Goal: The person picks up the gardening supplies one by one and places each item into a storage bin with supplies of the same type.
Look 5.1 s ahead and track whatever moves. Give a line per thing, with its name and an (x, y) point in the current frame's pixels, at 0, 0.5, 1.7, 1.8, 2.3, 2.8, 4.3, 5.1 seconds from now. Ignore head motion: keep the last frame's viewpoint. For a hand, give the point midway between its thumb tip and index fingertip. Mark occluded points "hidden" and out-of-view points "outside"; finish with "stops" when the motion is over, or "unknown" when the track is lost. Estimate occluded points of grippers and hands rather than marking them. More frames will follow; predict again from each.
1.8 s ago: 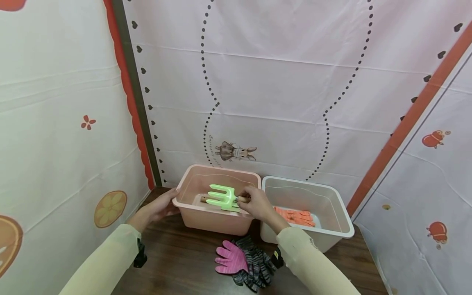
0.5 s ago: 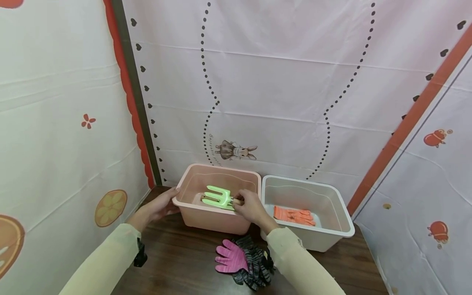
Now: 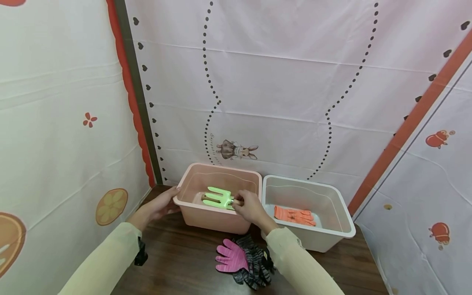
right hand: (230, 204) (230, 203) (230, 204) (230, 204) (230, 204) (230, 205) (244, 207) (270, 216)

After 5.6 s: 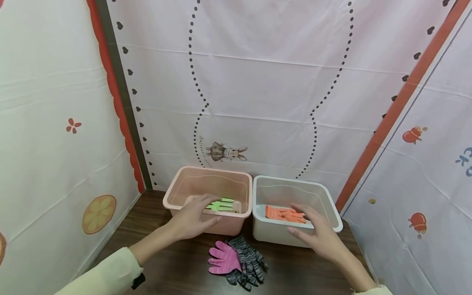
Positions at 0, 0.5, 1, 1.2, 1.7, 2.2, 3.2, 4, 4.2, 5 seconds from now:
left hand: (218, 210) (233, 226) (240, 241) (239, 245) (240, 249) (240, 251) (244, 254) (242, 252) (243, 249) (251, 247)
right hand: (286, 216) (313, 215) (325, 208) (329, 208) (335, 215) (335, 219) stops

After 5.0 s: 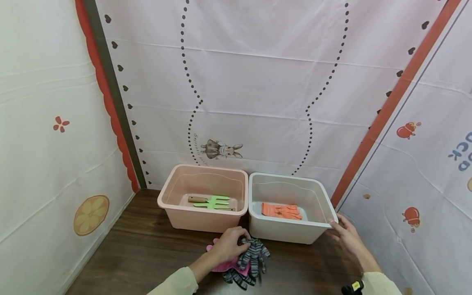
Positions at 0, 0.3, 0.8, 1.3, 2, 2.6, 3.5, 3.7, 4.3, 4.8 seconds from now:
grey and black striped glove: (254, 252) (256, 253) (258, 252) (260, 251) (261, 249) (262, 246) (266, 234) (266, 231) (269, 223) (268, 215)
left hand: (248, 245) (249, 244) (251, 243) (251, 242) (254, 240) (255, 237) (257, 226) (258, 223) (260, 215) (260, 208)

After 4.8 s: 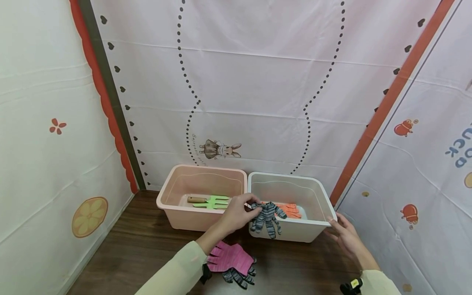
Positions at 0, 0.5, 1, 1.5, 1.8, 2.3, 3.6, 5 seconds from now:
grey and black striped glove: (267, 215) (269, 208) (270, 201) (271, 193) (272, 195) (276, 200) (277, 206) (264, 212)
left hand: (259, 208) (260, 203) (261, 195) (261, 188) (262, 190) (268, 195) (269, 202) (272, 202)

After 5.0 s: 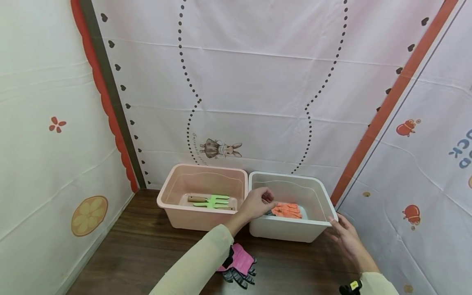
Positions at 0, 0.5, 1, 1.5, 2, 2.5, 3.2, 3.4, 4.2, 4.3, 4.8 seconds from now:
left hand: (273, 202) (273, 202) (271, 196) (276, 195) (274, 205) (268, 214) (256, 224) (254, 228) (244, 238) (242, 239) (235, 244)

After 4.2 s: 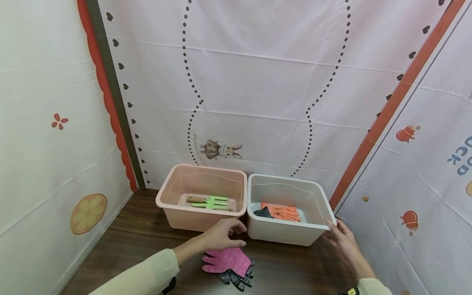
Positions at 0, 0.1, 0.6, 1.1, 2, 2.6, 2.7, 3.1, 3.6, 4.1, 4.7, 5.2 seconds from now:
left hand: (243, 239) (241, 240) (233, 245) (230, 250) (229, 255) (228, 255) (228, 255) (227, 255) (226, 253) (228, 252) (232, 252) (235, 252)

